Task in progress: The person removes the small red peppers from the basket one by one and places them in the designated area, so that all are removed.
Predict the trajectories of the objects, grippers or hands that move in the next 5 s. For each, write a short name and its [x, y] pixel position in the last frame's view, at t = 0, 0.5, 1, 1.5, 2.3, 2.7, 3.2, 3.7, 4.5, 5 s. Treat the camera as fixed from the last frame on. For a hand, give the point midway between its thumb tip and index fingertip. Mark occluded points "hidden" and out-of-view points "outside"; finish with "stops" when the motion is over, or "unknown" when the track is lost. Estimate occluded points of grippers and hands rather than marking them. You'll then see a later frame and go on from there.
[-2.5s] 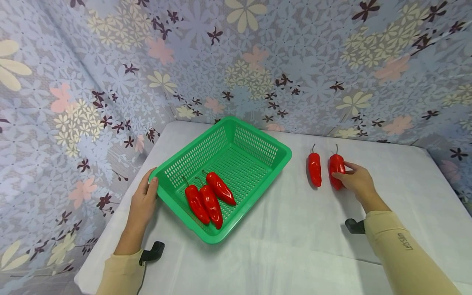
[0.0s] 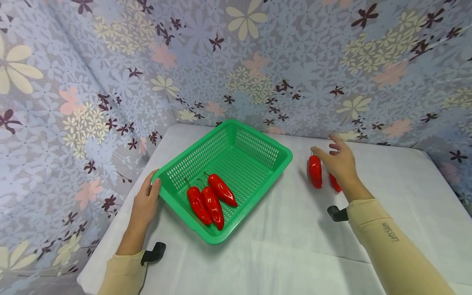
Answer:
left hand: [166, 173] [166, 173] [165, 174] [165, 173] [165, 172] [167, 176] [166, 184] [166, 191] [166, 187] [165, 187]
right hand: [327, 140] [312, 138] [296, 136] [281, 136] [254, 142] [241, 152] [229, 172] [229, 189] [230, 196] [229, 196]

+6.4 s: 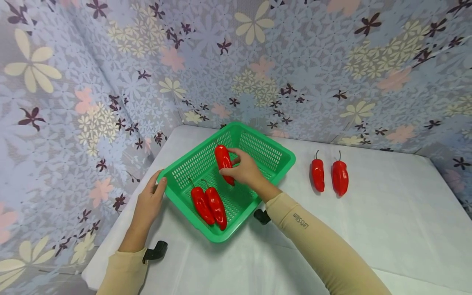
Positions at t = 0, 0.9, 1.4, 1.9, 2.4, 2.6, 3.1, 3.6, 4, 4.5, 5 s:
red pepper: [225, 165] [243, 146] [267, 141] [298, 145] [340, 154] [354, 157] [365, 165] [368, 178] [365, 188] [363, 189] [359, 191]
right hand: [230, 159] [249, 140] [274, 134] [305, 138] [346, 145] [361, 150] [374, 158] [377, 173] [373, 184] [370, 186] [376, 180]

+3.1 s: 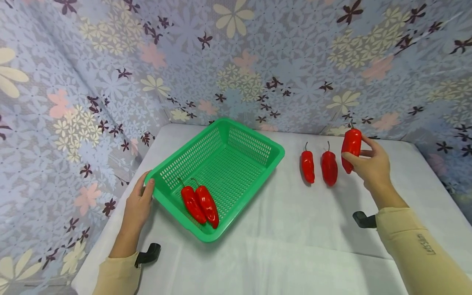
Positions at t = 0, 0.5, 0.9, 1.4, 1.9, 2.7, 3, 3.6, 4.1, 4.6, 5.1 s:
red pepper: [351, 150] [355, 162] [353, 172] [350, 174] [347, 176] stops
right hand: [360, 143] [364, 157] [361, 169] [358, 170] [364, 164] [355, 148] [346, 142] [322, 131] [302, 128] [282, 128] [256, 133]

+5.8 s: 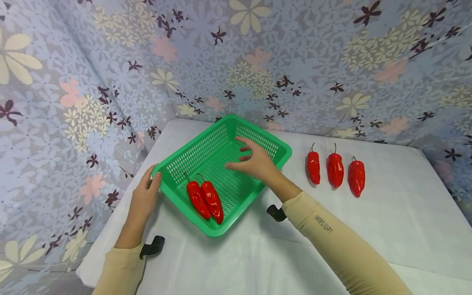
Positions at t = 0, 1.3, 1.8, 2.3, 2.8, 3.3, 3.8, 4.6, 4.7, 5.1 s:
red pepper: [212, 202] [212, 202] [213, 203] [213, 202] [211, 196] [211, 184] [217, 177] [234, 170] [237, 169] [250, 164]
right hand: [236, 151] [212, 177] [212, 186] [211, 187] [211, 180] [213, 168] [219, 160] [237, 154] [239, 153] [253, 147]

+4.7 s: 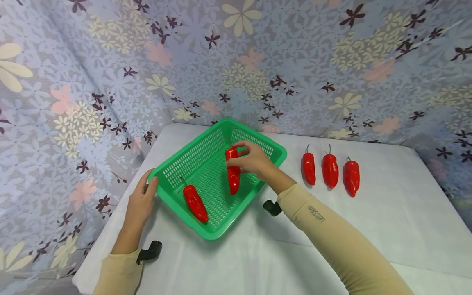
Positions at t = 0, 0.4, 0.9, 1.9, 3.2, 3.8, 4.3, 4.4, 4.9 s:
red pepper: [233, 170] [246, 164] [273, 158] [346, 163] [386, 185] [375, 190] stops
right hand: [235, 154] [248, 148] [277, 140] [352, 143] [394, 170] [383, 176] [384, 173] [388, 170] [396, 160]

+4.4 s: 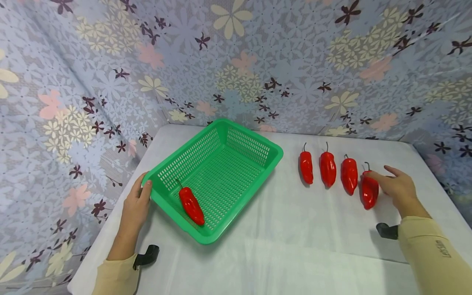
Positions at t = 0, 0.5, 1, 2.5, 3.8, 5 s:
right hand: [385, 169] [393, 159] [374, 144] [280, 125] [216, 158] [197, 189]

